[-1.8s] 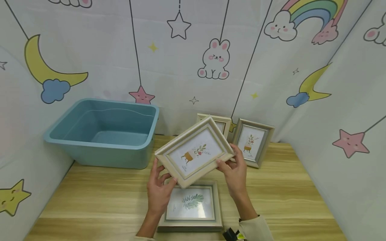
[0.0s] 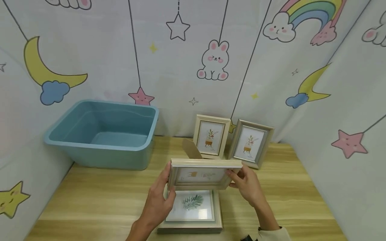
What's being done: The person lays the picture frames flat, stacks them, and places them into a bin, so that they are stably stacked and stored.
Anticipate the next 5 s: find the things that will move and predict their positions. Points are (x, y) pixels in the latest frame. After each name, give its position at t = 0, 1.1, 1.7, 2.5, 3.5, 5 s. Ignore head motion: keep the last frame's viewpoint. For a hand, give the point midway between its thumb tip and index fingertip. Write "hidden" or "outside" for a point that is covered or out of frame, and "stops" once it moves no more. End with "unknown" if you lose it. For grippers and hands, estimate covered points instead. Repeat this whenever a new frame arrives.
beige ridged picture frame with deer print: (203, 174) (204, 187) (206, 189) (206, 190) (204, 185) (194, 179)
left hand: (170, 173) (182, 175) (183, 181) (183, 180) (174, 181) (167, 161)
right hand: (222, 167) (223, 184) (227, 188) (228, 190) (228, 182) (223, 180)

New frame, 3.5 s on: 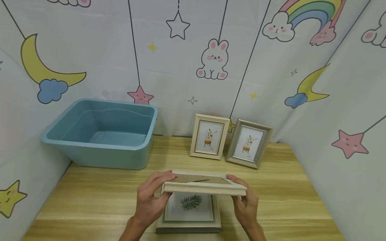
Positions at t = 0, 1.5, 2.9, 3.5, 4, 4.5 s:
beige ridged picture frame with deer print: (203, 184) (193, 179) (193, 188) (190, 193) (190, 197) (190, 197)
left hand: (173, 180) (166, 161) (161, 182) (161, 186) (162, 189) (162, 190)
right hand: (227, 182) (222, 180) (220, 187) (217, 191) stops

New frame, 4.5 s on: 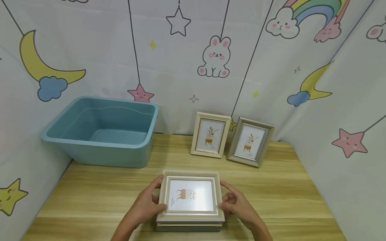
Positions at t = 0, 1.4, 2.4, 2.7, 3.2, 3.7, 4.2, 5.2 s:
left hand: (163, 189) (161, 192) (176, 155) (186, 142) (194, 134) (193, 136) (190, 136) (187, 133)
right hand: (215, 191) (214, 194) (230, 149) (228, 134) (222, 125) (221, 124) (219, 128) (225, 124)

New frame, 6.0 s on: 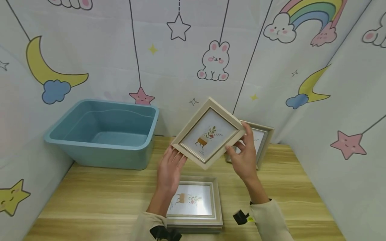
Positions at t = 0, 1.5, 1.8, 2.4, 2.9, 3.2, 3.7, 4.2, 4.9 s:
cream picture frame with gold trim: (209, 133) (202, 158) (202, 161) (207, 167) (207, 169) (205, 172) (204, 180) (202, 187) (205, 190)
left hand: (169, 143) (170, 162) (169, 163) (172, 166) (171, 167) (173, 166) (178, 165) (178, 170) (179, 178)
right hand: (229, 134) (228, 156) (228, 158) (227, 154) (228, 160) (227, 168) (226, 180) (225, 187) (230, 190)

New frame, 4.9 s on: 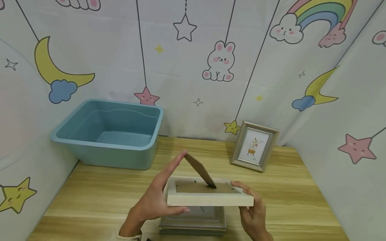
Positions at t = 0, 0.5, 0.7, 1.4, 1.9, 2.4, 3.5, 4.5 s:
cream picture frame with gold trim: (209, 191) (212, 192) (213, 188) (213, 185) (209, 177) (206, 179) (203, 187) (197, 196)
left hand: (183, 179) (180, 182) (178, 183) (178, 176) (173, 165) (170, 161) (171, 169) (168, 186)
right hand: (235, 192) (239, 193) (242, 192) (240, 185) (241, 182) (235, 182) (231, 183) (223, 190)

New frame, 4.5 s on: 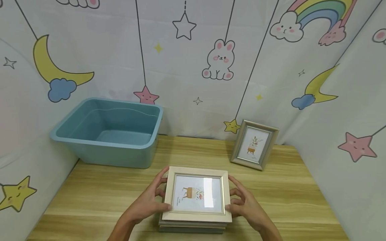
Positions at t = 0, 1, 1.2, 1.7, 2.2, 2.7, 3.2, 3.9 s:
left hand: (168, 184) (170, 188) (169, 188) (168, 188) (167, 188) (168, 188) (172, 168) (211, 148)
right hand: (223, 189) (218, 188) (218, 188) (217, 189) (217, 191) (217, 189) (239, 171) (267, 149)

